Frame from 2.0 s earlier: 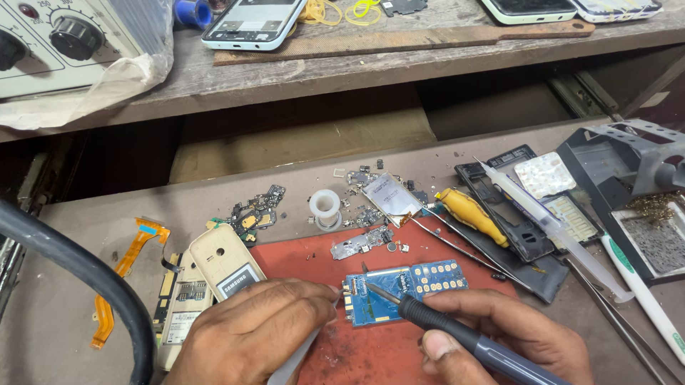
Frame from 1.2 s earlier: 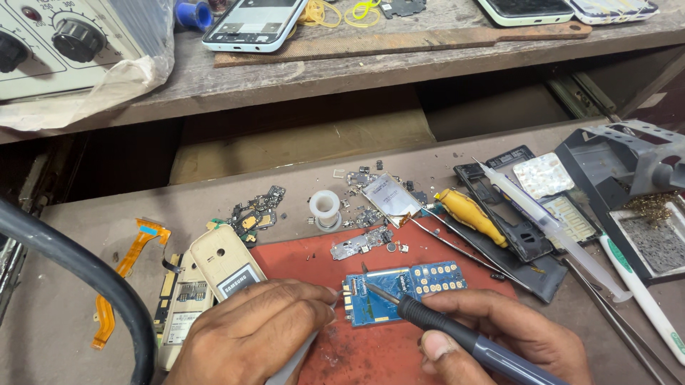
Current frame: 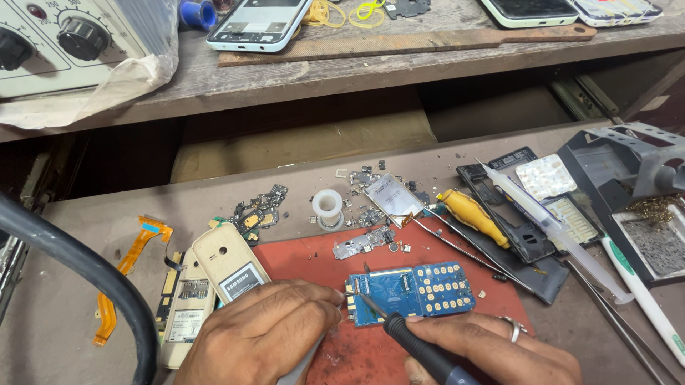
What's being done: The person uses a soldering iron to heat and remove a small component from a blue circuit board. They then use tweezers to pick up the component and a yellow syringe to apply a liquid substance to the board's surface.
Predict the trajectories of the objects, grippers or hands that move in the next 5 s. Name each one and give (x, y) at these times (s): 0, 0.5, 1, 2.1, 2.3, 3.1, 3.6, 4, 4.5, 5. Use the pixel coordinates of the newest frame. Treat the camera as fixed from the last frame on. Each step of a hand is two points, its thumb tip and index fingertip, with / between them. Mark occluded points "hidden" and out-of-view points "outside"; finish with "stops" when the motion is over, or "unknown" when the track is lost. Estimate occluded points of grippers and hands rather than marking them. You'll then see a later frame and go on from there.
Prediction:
right hand: (416, 362)/(420, 328) (419, 373)/(412, 331) (412, 367)/(409, 328) (407, 358)/(410, 321) (406, 359)/(408, 323) (403, 355)/(406, 319) (402, 362)/(405, 326) (403, 360)/(406, 325) (409, 371)/(408, 329) (406, 366)/(403, 329)

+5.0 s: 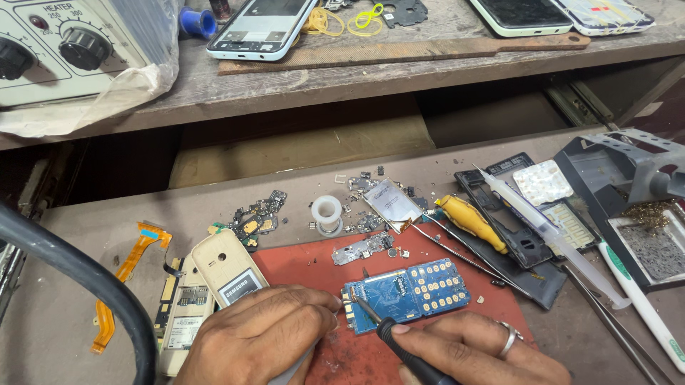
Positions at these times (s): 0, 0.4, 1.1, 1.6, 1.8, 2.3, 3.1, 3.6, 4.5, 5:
blue and black soldering iron: (433, 376) (434, 375) (434, 373) (434, 373) (434, 372) (435, 371) (436, 372) (436, 371) (441, 365) (444, 364)
left hand: (332, 337)/(315, 332) (326, 333)/(316, 328) (321, 334)/(314, 331) (321, 332)/(314, 332) (321, 333)/(314, 332) (326, 335)/(317, 332) (328, 334)/(320, 332) (324, 332)/(320, 328) (335, 347)/(329, 336) (337, 348)/(328, 337)

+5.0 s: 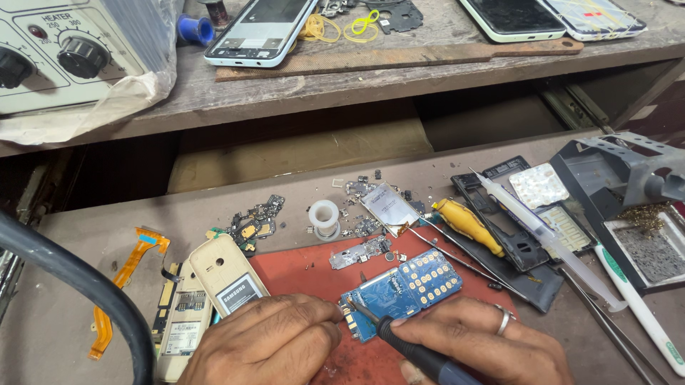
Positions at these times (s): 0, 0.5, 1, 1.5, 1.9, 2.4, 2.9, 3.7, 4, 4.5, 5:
blue and black soldering iron: (441, 368) (446, 368) (441, 364) (444, 365) (444, 368) (439, 366) (442, 359) (449, 353) (446, 355) (441, 362) (439, 363)
flat silver tweezers: hidden hidden hidden hidden (305, 378) (300, 377) (301, 377) (293, 368) (303, 374) stops
left hand: (334, 352)/(325, 342) (330, 350)/(327, 339) (332, 347)/(324, 336) (327, 343)/(319, 341) (324, 346)/(321, 341) (326, 338)/(320, 335) (322, 341)/(314, 339) (316, 339)/(318, 322) (319, 341)/(319, 329) (318, 338)/(317, 332) (321, 336)/(315, 334)
right hand: (407, 372)/(402, 329) (411, 370)/(406, 330) (403, 367)/(398, 325) (409, 370)/(405, 323) (409, 371)/(404, 330) (402, 362)/(400, 324) (404, 356)/(407, 314) (415, 342)/(426, 311) (412, 348)/(421, 316) (407, 360)/(410, 325) (404, 358)/(408, 325)

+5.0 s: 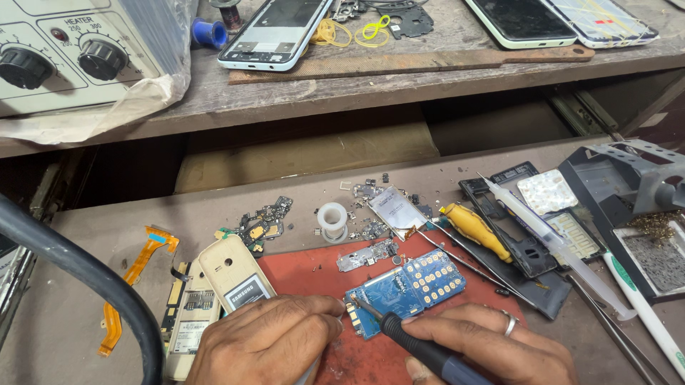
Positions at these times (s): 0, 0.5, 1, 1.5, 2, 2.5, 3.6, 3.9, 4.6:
left hand: (328, 336)/(322, 334) (326, 335)/(320, 332) (325, 338)/(319, 335) (322, 333)/(319, 330) (328, 344)/(327, 338) (335, 342)/(327, 342) (334, 349)/(329, 346) stops

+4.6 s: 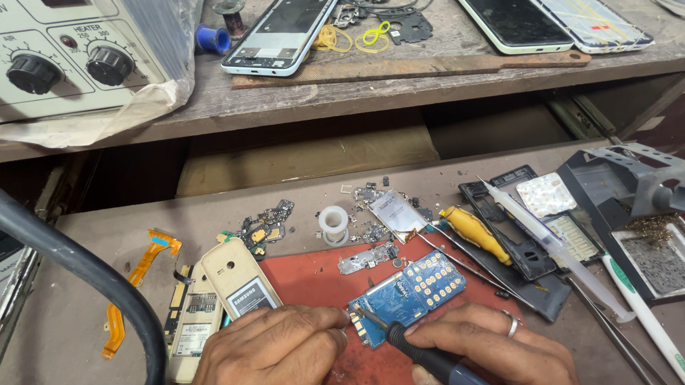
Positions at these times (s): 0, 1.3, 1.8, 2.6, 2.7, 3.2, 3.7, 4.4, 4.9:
left hand: (336, 347)/(328, 348) (337, 350)/(329, 348) (337, 347)/(329, 348) (336, 351)/(331, 346) (338, 363)/(335, 349) (339, 358)/(332, 353) (345, 339)/(334, 340) (345, 333)/(332, 336) (339, 330)/(328, 337)

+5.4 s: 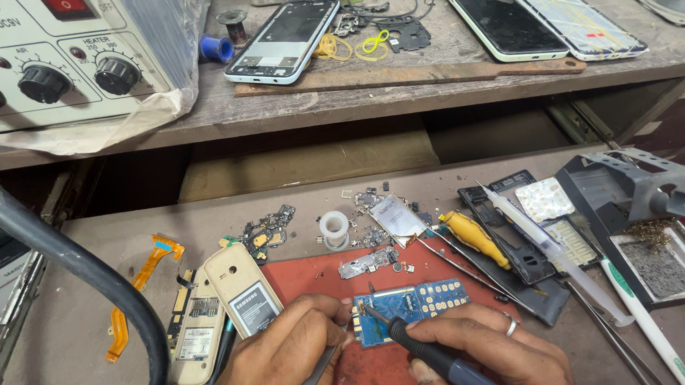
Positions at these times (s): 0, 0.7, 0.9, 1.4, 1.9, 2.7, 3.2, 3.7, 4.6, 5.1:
blue and black soldering iron: (452, 367) (452, 369) (452, 367) (453, 365) (473, 345) (561, 344) outside outside outside outside
flat silver tweezers: (322, 365) (321, 365) (322, 365) (321, 365) (321, 363) (432, 354) (498, 349) stops
left hand: (344, 335)/(330, 343) (343, 339)/(330, 344) (344, 337)/(329, 344) (338, 336)/(330, 346) (341, 336)/(330, 344) (376, 363)/(367, 358) (428, 357)/(416, 345) (521, 262)/(517, 252) (645, 180)/outside (642, 175)/outside
right hand: (413, 361)/(419, 336) (414, 363)/(420, 336) (415, 364)/(420, 335) (416, 369)/(420, 335) (438, 342)/(443, 319) (516, 334)/(518, 306) (656, 325)/(649, 301) outside outside outside

